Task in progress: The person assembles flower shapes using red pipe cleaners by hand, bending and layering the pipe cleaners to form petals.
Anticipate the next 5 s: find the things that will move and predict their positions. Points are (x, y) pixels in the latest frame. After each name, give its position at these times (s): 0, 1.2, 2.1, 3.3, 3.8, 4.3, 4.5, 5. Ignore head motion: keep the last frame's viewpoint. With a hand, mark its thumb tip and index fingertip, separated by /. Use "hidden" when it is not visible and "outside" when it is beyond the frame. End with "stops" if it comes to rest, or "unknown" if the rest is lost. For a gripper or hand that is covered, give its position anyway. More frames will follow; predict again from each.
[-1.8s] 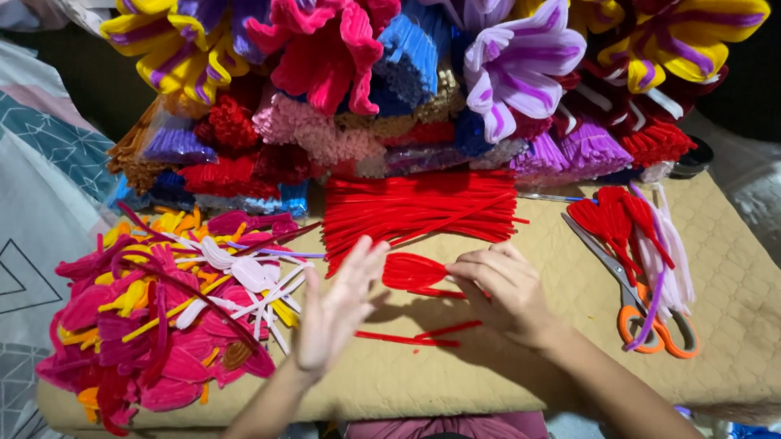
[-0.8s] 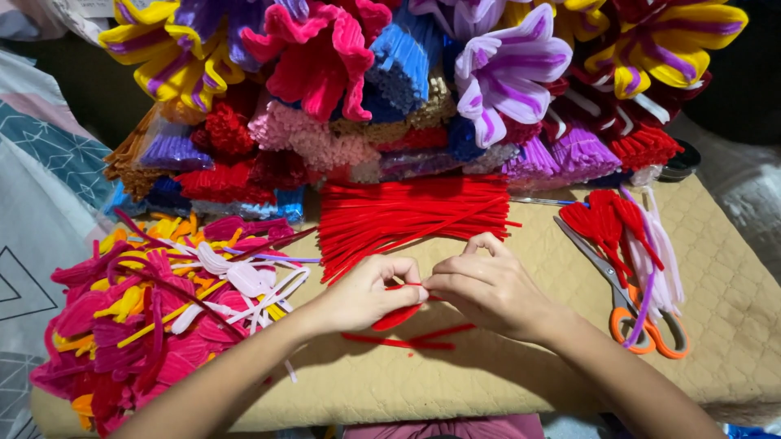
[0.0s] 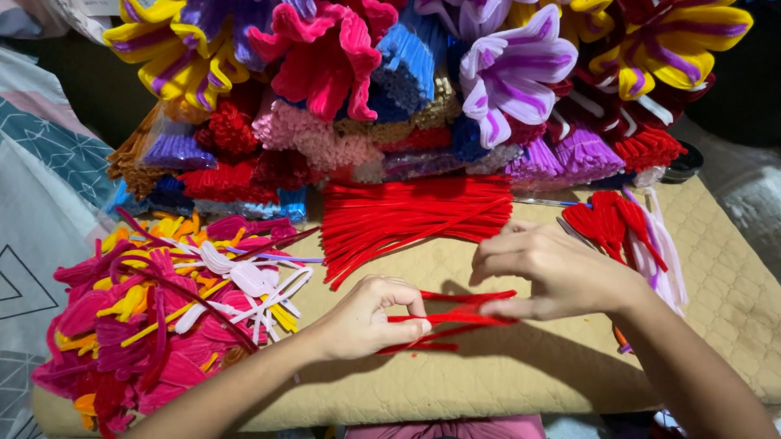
red pipe cleaner petal: (412, 324) (408, 278) (429, 287) (404, 290) (402, 293) (400, 296) (394, 302) (406, 230)
left hand: (430, 326)/(416, 334) (400, 268)/(385, 274) (425, 305)/(422, 303) (421, 289)/(416, 292) (419, 284)/(406, 286) (416, 285)/(415, 291) (416, 289)/(421, 292) (414, 230)/(400, 188)
right hand: (479, 314)/(477, 288) (411, 288)/(413, 288) (433, 276)/(434, 273) (427, 273)/(430, 277) (424, 282)/(424, 276) (430, 282)/(427, 277) (429, 285)/(427, 279) (441, 263)/(441, 261)

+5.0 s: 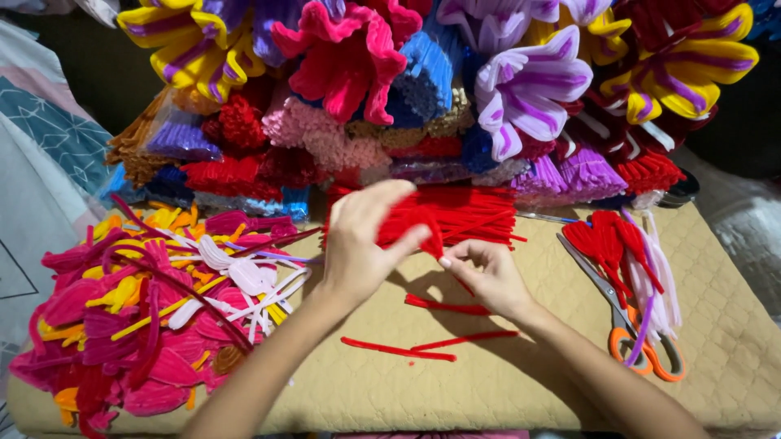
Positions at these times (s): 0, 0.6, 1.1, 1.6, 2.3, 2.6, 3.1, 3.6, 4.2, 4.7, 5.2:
red pipe cleaner petal: (414, 230) (444, 230) (475, 265) (465, 253) (608, 224) stops
long red pipe cleaner: hidden hidden hidden hidden hidden hidden hidden (447, 244) (461, 258) (458, 255) (454, 254)
left hand: (424, 230)/(413, 188) (451, 252)/(441, 254) (470, 293)/(462, 296) (471, 271)/(465, 273) unknown
right hand: (444, 265)/(444, 263) (451, 265)/(449, 261) (480, 269)/(475, 273) (475, 278)/(472, 275) (646, 245)/(647, 237) (551, 242)/(553, 232) (448, 252)/(455, 246) (491, 242)/(495, 239) (514, 250)/(518, 262) (510, 244)/(510, 253) (503, 249)/(506, 256)

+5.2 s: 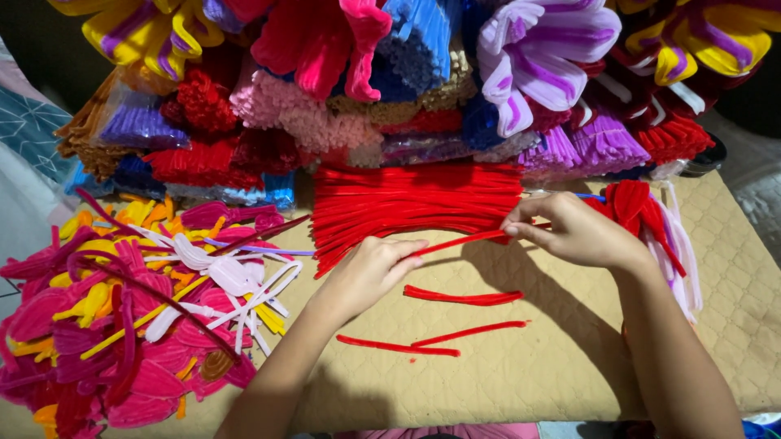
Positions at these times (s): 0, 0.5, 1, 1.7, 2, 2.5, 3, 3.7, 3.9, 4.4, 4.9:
long red pipe cleaner: (454, 243) (450, 230) (444, 250) hidden hidden hidden hidden (441, 185) (437, 163) (358, 155) (304, 256)
short red pipe cleaner: (463, 298) (463, 298) (463, 298) (463, 298) (463, 298) (463, 298) (463, 298) (439, 291) (452, 268) (439, 257) (432, 232)
short red pipe cleaner: (463, 301) (463, 301) (463, 301) (463, 301) (463, 301) (463, 301) (463, 301) (463, 301) (445, 282) (439, 304) (444, 289)
left hand: (419, 262)/(429, 244) (405, 242)/(404, 191) (420, 254)/(427, 247) (392, 223)/(398, 203) (410, 238)/(412, 196) (448, 276)/(416, 217) (447, 255)/(463, 225) (396, 221)/(404, 218) (404, 223)/(406, 222) (409, 223)/(415, 211) (377, 217)/(390, 209)
right hand: (509, 236)/(512, 242) (520, 227)/(518, 232) (485, 237)/(485, 239) (442, 305)/(443, 294) (462, 207)/(460, 208) (444, 191)/(450, 186) (498, 225)/(495, 217) (454, 298)/(455, 292) (459, 278)/(457, 279) (443, 274)/(442, 265) (456, 249)/(453, 244)

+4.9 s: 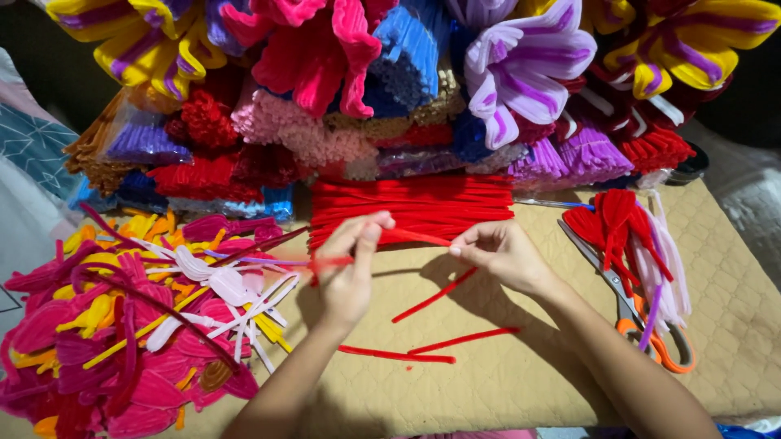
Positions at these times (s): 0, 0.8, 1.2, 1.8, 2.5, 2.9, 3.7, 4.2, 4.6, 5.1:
long red pipe cleaner: (305, 263) (276, 157) (329, 161) (315, 163) (438, 179) (427, 280) (431, 278) (426, 273) stops
short red pipe cleaner: (427, 239) (430, 258) (441, 288) (438, 288) (443, 298) (524, 234) (433, 284) (428, 273) (422, 270) (428, 283)
short red pipe cleaner: (439, 293) (434, 311) stops
left hand: (375, 225)/(387, 217) (369, 216)/(387, 210) (396, 231)/(412, 226) (387, 233)/(404, 230) (413, 248)/(426, 248) (406, 285)/(415, 302) (424, 291)/(429, 289) (424, 287)/(426, 284) (417, 282)/(418, 281) (421, 280)/(421, 280)
right hand: (452, 256)/(448, 251) (481, 252)/(454, 247) (448, 294)/(437, 292) (448, 284)/(428, 298) (443, 291)/(436, 284) (525, 233)/(518, 228) (434, 274)/(433, 275) (434, 263)/(430, 254) (435, 270)/(427, 262) (434, 274)/(427, 270)

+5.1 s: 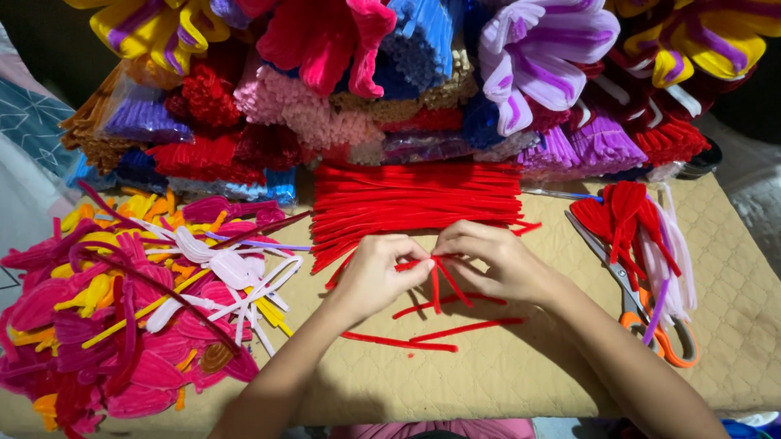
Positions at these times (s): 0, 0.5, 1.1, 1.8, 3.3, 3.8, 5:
long red pipe cleaner: (433, 257) (437, 262) (434, 259) (446, 246) (427, 235) (443, 249) (443, 256)
short red pipe cleaner: (438, 271) (441, 255) (434, 262) (445, 258) (426, 257) (444, 275) (449, 282)
short red pipe cleaner: (466, 328) (466, 328) (466, 328) (466, 328) (462, 269) (461, 243) (459, 247)
left hand: (431, 268)/(430, 268) (437, 275)/(436, 274) (431, 268)/(431, 268) (439, 257)/(442, 241) (439, 247)/(434, 247) (448, 271)/(446, 265) (459, 274)/(456, 267)
right hand: (444, 262)/(437, 258) (448, 260)/(448, 265) (441, 260)/(437, 255) (458, 236)/(463, 240) (465, 274)/(456, 271) (462, 238)/(463, 237) (459, 235)/(459, 234)

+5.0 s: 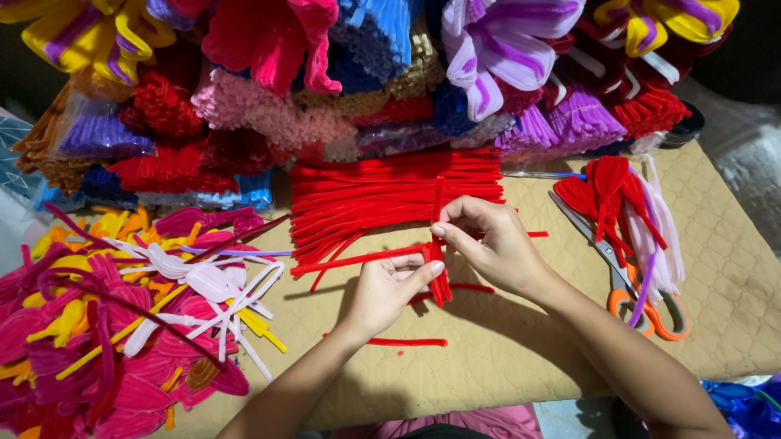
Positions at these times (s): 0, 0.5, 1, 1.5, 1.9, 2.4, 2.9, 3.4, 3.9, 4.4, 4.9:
long red pipe cleaner: (425, 249) (422, 243) (417, 240) (416, 244) (416, 247) (415, 240) (419, 249) (418, 242) (394, 232) (384, 217) (408, 232)
short red pipe cleaner: (433, 274) (429, 271) (419, 267) (416, 270) (414, 273) (417, 268) (421, 268) (423, 266) (402, 249) (390, 238) (412, 260)
short red pipe cleaner: (438, 239) (431, 234) (425, 234) (430, 254) (427, 255) (429, 233) (437, 259) (434, 262) (410, 246) (398, 235) (420, 258)
short red pipe cleaner: (393, 341) (393, 341) (393, 341) (393, 341) (393, 341) (393, 341) (393, 341) (393, 341) (393, 341) (382, 341) (437, 238)
left hand: (442, 266)/(440, 259) (438, 262)/(436, 258) (419, 265)/(415, 257) (417, 268)/(411, 257) (413, 267)/(413, 260) (422, 265)/(416, 257) (419, 270)/(422, 262) (436, 263)/(440, 245) (419, 248)/(413, 236) (399, 229)/(403, 221) (426, 255)/(428, 245)
right hand: (438, 227)/(438, 226) (438, 227)/(436, 217) (435, 239)/(430, 228) (440, 247)/(425, 240) (437, 247)/(432, 245) (434, 239)/(430, 230) (437, 248)/(442, 250) (434, 243)/(439, 246) (427, 255)/(429, 250) (392, 338)/(391, 338) (435, 257)/(431, 254)

